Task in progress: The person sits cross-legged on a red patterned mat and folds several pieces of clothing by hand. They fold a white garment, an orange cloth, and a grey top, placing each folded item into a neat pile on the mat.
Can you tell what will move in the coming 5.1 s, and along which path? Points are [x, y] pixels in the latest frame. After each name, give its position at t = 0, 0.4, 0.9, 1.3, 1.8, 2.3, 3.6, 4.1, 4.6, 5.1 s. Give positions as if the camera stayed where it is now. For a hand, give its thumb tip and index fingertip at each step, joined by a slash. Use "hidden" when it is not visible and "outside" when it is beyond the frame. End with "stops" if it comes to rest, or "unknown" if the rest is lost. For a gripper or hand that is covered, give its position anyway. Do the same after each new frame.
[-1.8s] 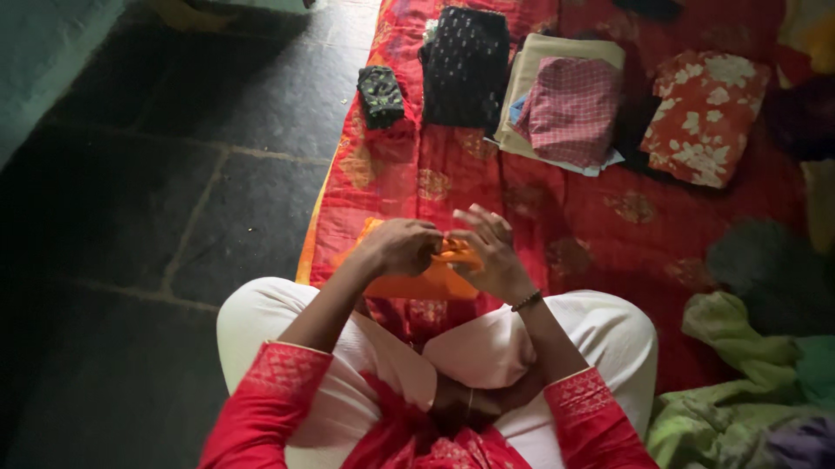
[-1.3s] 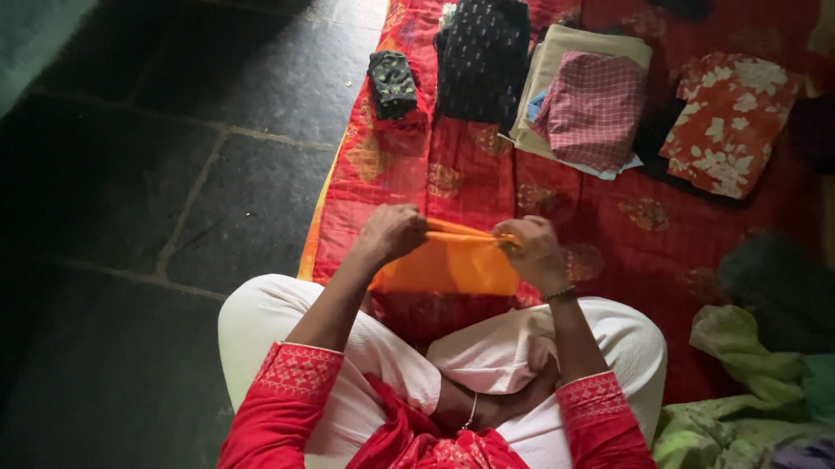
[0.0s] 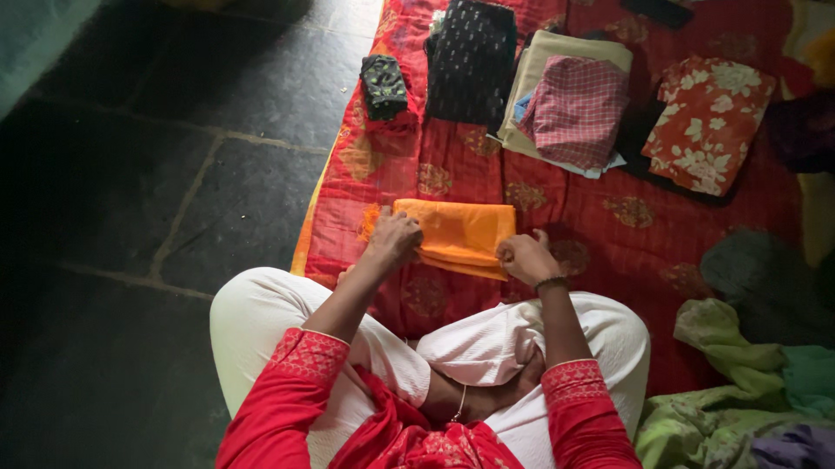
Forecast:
left hand: [414, 257]/[414, 247] [407, 260]/[406, 245] [442, 270]/[452, 231] [442, 281]/[449, 239] [434, 279]/[448, 236] [424, 253]/[439, 233] [440, 240]/[444, 208] [447, 244]/[446, 214] [436, 224]/[435, 212] [465, 253]/[465, 219]
right hand: [504, 262]/[500, 257] [495, 273]/[495, 263] [450, 246]/[453, 216] [473, 236]/[491, 208] [464, 279]/[460, 238] [478, 243]/[477, 231] [451, 239]/[455, 208] [471, 230]/[477, 205] [491, 215]/[499, 202] [464, 242]/[465, 205]

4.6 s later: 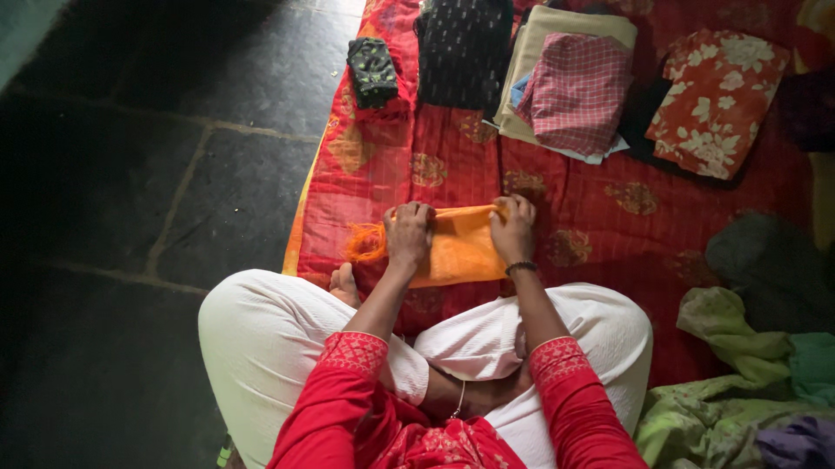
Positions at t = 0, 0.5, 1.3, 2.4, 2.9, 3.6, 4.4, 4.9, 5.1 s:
orange fringed cloth: [455, 244] [453, 246] [446, 252] [465, 239] [448, 239] [462, 214] [454, 214] stops
left hand: [433, 223]/[433, 211] [463, 254]/[464, 218] [425, 236]/[419, 231] [454, 241]/[453, 216] [442, 232]/[435, 203] [421, 222]/[395, 197] [421, 255]/[378, 220] [412, 258]/[374, 209] [422, 250]/[379, 206]
right hand: [491, 214]/[498, 200] [462, 241]/[463, 203] [477, 225]/[486, 219] [497, 213]/[486, 214] [479, 218]/[472, 212] [487, 222]/[488, 220] [477, 227]/[490, 226] [496, 221]/[526, 205] [443, 237]/[459, 209]

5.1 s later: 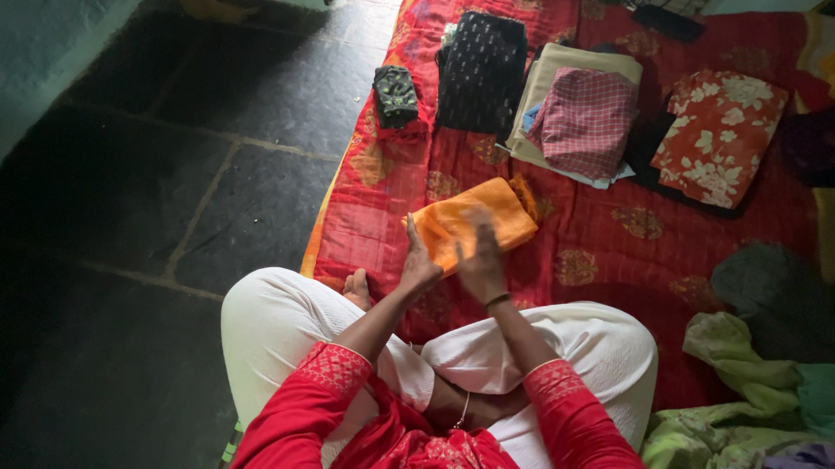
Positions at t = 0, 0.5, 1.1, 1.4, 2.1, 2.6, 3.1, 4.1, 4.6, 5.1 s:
orange fringed cloth: [472, 224] [468, 226] [467, 227] [467, 229] [468, 229] [470, 230] [473, 228] [483, 228] [482, 254] [453, 248]
left hand: [441, 255]/[401, 211] [429, 265]/[400, 210] [436, 252]/[399, 212] [430, 256]/[398, 211] [430, 263]/[409, 209] [434, 265]/[412, 210] [437, 262]/[429, 223] [451, 239]/[427, 198] [467, 249]/[464, 226] [424, 245]/[421, 209]
right hand: [462, 242]/[478, 216] [493, 232]/[515, 213] [517, 230]/[529, 218] [512, 231]/[528, 211] [477, 231]/[504, 206] [454, 252]/[466, 221] [441, 261]/[444, 228] [463, 256]/[457, 225] [510, 225]/[512, 222] [498, 241]/[503, 234]

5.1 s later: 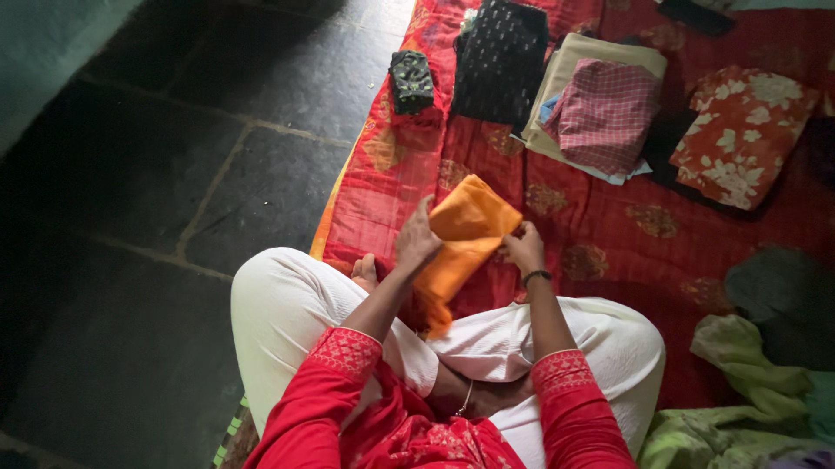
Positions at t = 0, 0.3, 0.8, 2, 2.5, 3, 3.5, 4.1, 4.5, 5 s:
orange fringed cloth: [461, 240] [446, 233] [443, 234] [445, 236] [445, 236] [446, 235] [469, 241] [586, 217] [639, 82] [604, 111]
left hand: [432, 235]/[430, 199] [463, 260]/[459, 219] [457, 284]/[465, 234] [451, 273]/[466, 244] [449, 284]/[465, 245] [449, 285]/[465, 243] [470, 224]/[446, 177] [564, 255]/[566, 220] [607, 119]/[606, 77] [521, 194]/[515, 157]
right hand: [506, 235]/[512, 228] [499, 237]/[513, 224] [499, 233]/[502, 233] [504, 233]/[504, 229] [506, 222]/[495, 230] [517, 217]/[489, 225] [494, 227]/[488, 219] [634, 206]/[617, 198] [729, 210]/[718, 171] [625, 203]/[613, 191]

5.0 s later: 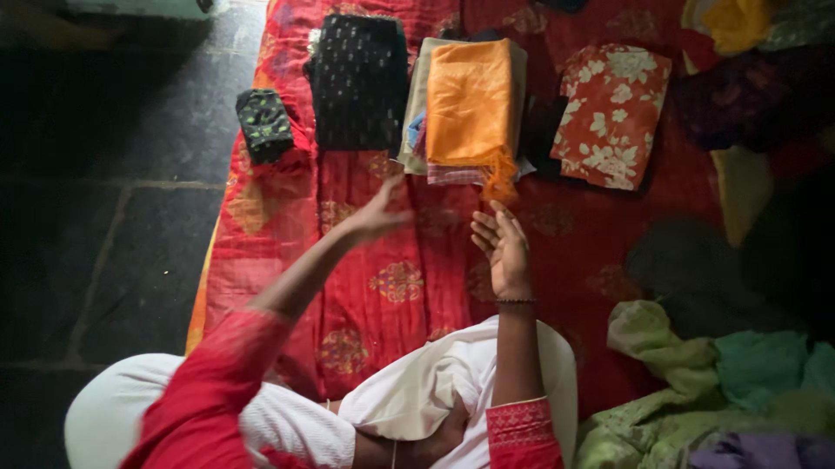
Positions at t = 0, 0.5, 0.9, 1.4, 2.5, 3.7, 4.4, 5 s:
light green garment: [661, 401] [661, 401] [661, 401] [661, 401] outside outside [589, 461] [589, 461]
left hand: [410, 216]/[399, 177] [314, 300]/[317, 246] [318, 307]/[336, 259] [325, 318]/[340, 271] [341, 339]/[341, 296] [375, 363]/[373, 356] [372, 364]/[369, 341] [379, 378]/[388, 337]
right hand: [501, 215]/[492, 202] [428, 270]/[423, 261] [534, 388]/[537, 374] outside/[640, 468] [654, 405]/[663, 406] [609, 366]/[614, 363] [651, 311]/[683, 314] [636, 325]/[637, 335]

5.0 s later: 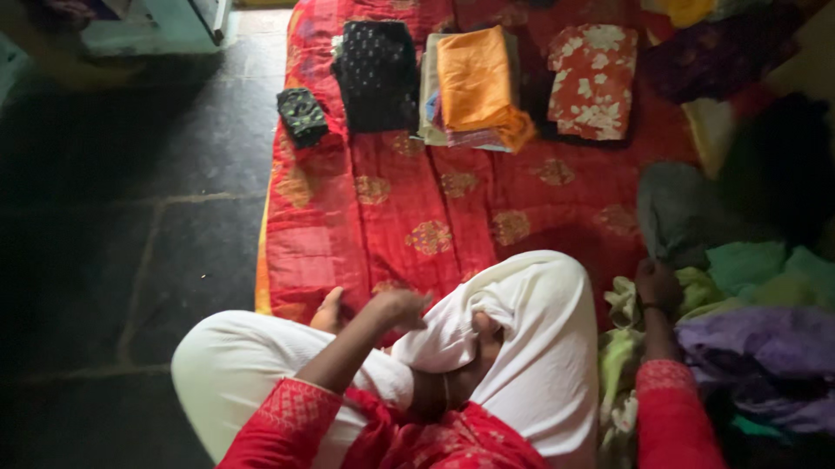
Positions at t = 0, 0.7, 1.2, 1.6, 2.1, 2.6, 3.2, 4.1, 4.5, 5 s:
grey top: [682, 218] [444, 241] [413, 227] [411, 232] [417, 242] [389, 224] [408, 238] [396, 188] [409, 224] [530, 254]
left hand: [421, 325]/[423, 292] [376, 289]/[379, 234] [320, 206]/[320, 197] [373, 251]/[348, 224] [387, 284]/[395, 268] [307, 207]/[309, 179] [389, 276]/[384, 263] [271, 189]/[281, 186] [310, 209]/[312, 196] [426, 356]/[422, 353]
right hand: [645, 252]/[647, 263] [370, 274]/[370, 285] [512, 190]/[499, 189] [439, 221]/[448, 199] [437, 220]/[440, 194] [443, 217]/[447, 197] [479, 204]/[469, 195] [434, 153]/[435, 119] [449, 221]/[453, 185] [515, 227]/[534, 192]

